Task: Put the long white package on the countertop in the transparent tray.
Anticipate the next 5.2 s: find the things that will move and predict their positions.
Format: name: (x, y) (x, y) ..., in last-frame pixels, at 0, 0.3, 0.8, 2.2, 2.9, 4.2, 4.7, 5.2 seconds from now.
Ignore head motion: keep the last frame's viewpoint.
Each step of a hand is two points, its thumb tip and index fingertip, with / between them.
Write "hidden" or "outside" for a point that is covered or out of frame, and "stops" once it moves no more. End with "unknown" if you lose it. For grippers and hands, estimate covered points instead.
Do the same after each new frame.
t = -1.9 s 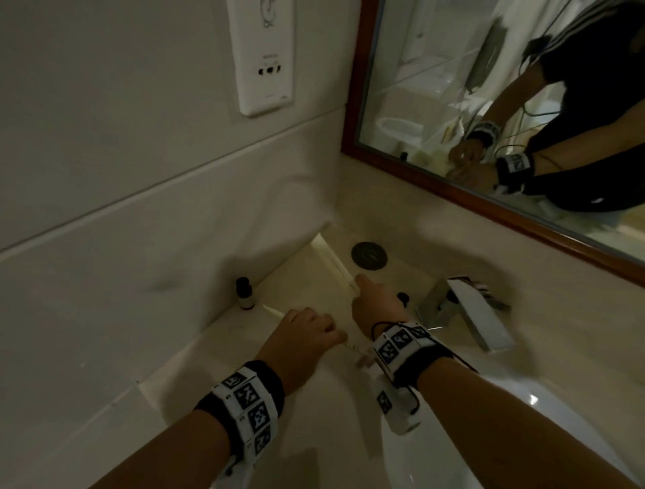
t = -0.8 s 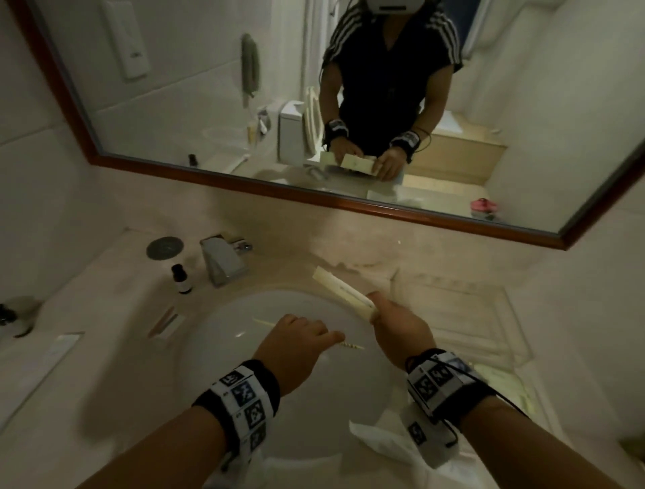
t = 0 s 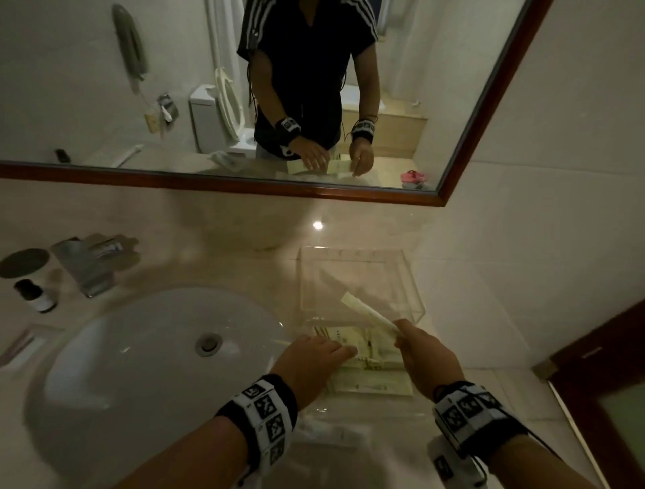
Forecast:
pale yellow flat packet: (371, 314) (386, 336) (376, 361) (376, 371) stops
long yellow striped packet: (338, 360) (364, 369) (379, 381) (342, 378) stops
left hand: (322, 355)/(360, 337) (335, 405)/(369, 384) (355, 416)/(370, 396) (310, 371)/(312, 367) (87, 422)/(89, 428) outside outside outside
right hand: (398, 337)/(389, 328) (412, 352)/(400, 342) (408, 381)/(399, 365) (373, 374)/(376, 360) (162, 394)/(165, 383) (13, 403)/(17, 387) outside outside

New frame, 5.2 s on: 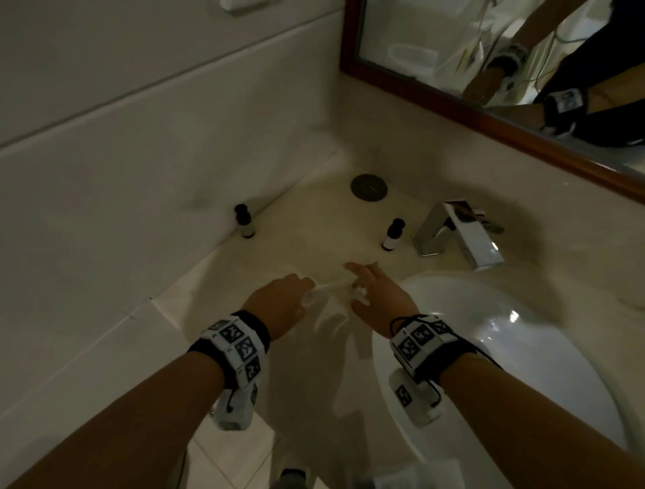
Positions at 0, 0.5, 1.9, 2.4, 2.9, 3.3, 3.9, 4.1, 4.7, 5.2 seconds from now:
long white package: (302, 295) (421, 341) outside outside outside outside outside outside outside hidden
left hand: (306, 299)/(312, 284) (391, 344)/(401, 321) outside outside outside outside outside outside outside outside
right hand: (351, 300)/(343, 263) (468, 333)/(449, 328) outside outside outside outside outside outside outside outside

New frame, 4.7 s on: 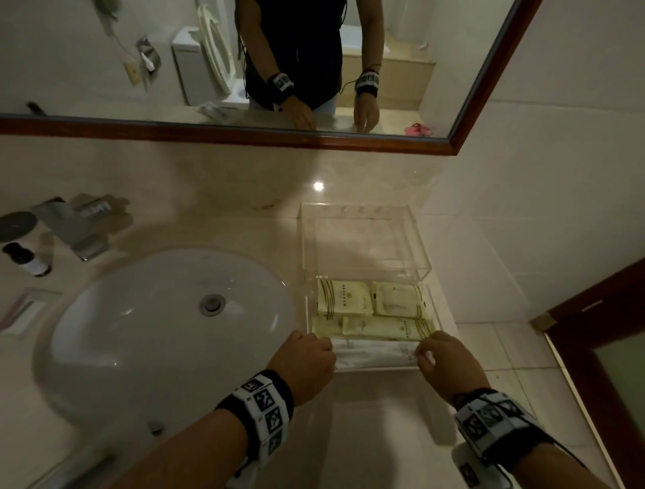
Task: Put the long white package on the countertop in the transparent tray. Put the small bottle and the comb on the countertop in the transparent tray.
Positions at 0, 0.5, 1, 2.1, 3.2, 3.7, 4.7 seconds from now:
small dark bottle with white label: hidden hidden outside outside outside (55, 331) (337, 327)
small dark bottle with white label: (27, 259) (27, 259) (27, 259) (27, 259) (42, 281) (159, 300) (413, 321)
left hand: (333, 358)/(326, 360) (244, 354)/(249, 349) (98, 397)/(110, 402) outside outside (61, 332)/(36, 329) (332, 329)/(329, 320)
right hand: (416, 354)/(415, 354) (328, 331)/(326, 329) (214, 356)/(211, 353) outside (35, 282)/(26, 277) (151, 301)/(157, 300) (417, 333)/(407, 314)

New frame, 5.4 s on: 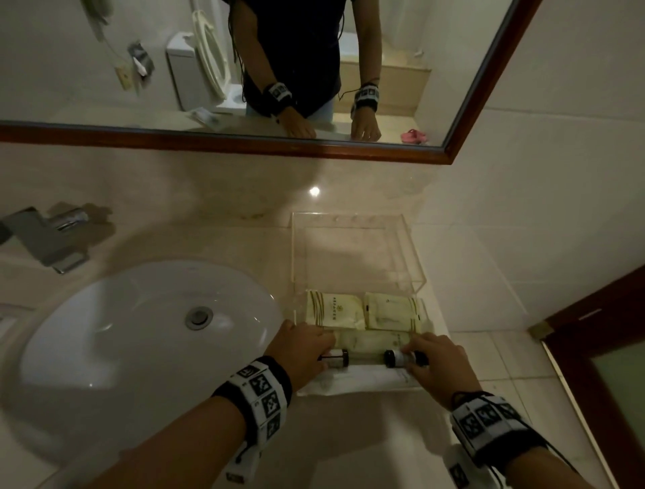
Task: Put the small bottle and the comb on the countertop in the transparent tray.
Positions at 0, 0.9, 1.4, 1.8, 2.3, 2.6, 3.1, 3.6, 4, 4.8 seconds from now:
small clear sachet with cotton swabs: (8, 323) (8, 323) (8, 323) (8, 323) (10, 334) (36, 330) (87, 320) (276, 309) (337, 330) (338, 351)
dark comb in translucent wrapper: outside outside outside outside (96, 459) (112, 442) (182, 391) (332, 352) (382, 341) (385, 339)
left hand: (325, 354)/(325, 347) (80, 396)/(94, 384) outside outside outside outside/(0, 329) (52, 329)/(74, 304) (253, 310)/(265, 304) (317, 335)/(335, 333) (327, 374)/(336, 357)
right hand: (404, 363)/(399, 351) (204, 378)/(198, 368) outside/(41, 458) outside/(31, 472) (61, 477)/(69, 442) (85, 462)/(83, 428) (172, 415)/(169, 380) (340, 378)/(338, 342) (386, 361)/(389, 331) (398, 351)/(393, 332)

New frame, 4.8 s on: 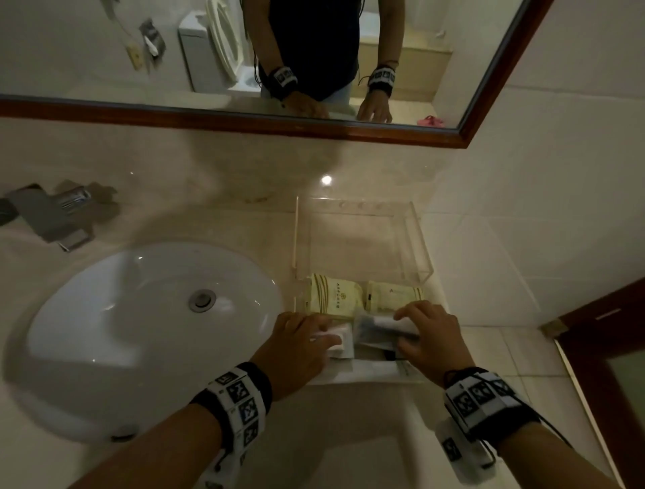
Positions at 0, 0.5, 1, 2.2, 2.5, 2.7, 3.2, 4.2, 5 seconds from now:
small clear sachet with cotton swabs: (336, 340) (345, 336) (343, 324) stops
left hand: (324, 363)/(334, 346) (335, 343)/(338, 336) (341, 330)/(337, 294) (349, 356)/(339, 312) (363, 342)/(351, 283) (376, 355)/(355, 293) (371, 356)/(348, 292) (376, 342)/(351, 295) (380, 361)/(356, 297)
right hand: (398, 343)/(395, 323) (400, 333)/(393, 318) (375, 315)/(373, 292) (383, 364)/(375, 322) (390, 327)/(400, 284) (368, 323)/(378, 282) (364, 330)/(374, 290) (371, 320)/(372, 288) (371, 338)/(373, 304)

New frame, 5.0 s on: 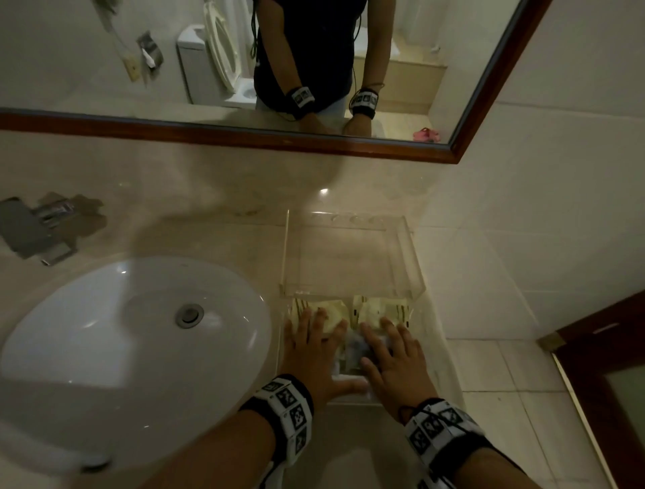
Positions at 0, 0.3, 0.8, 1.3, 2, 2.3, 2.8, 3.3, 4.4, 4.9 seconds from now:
long white package: (353, 388) (353, 388) (353, 388) (357, 392) (354, 364) stops
transparent tray: (351, 350) (351, 350) (351, 350) (354, 352) (350, 337) (352, 331) (352, 325) (353, 321) (352, 307) (352, 302)
left hand: (370, 384)/(346, 315) (370, 370)/(341, 328) (369, 384)/(341, 314) (287, 317)/(284, 325) (282, 304)/(279, 320) (285, 299)/(283, 316) (309, 312)/(295, 280) (331, 386)/(339, 334) (319, 370)/(332, 324) (297, 362)/(327, 336)
right hand: (360, 360)/(363, 322) (347, 344)/(355, 304) (355, 352)/(358, 312) (427, 329)/(429, 327) (417, 315)/(410, 316) (419, 313)/(412, 315) (408, 319)/(417, 297) (390, 372)/(370, 333) (359, 350)/(368, 290) (408, 351)/(383, 315)

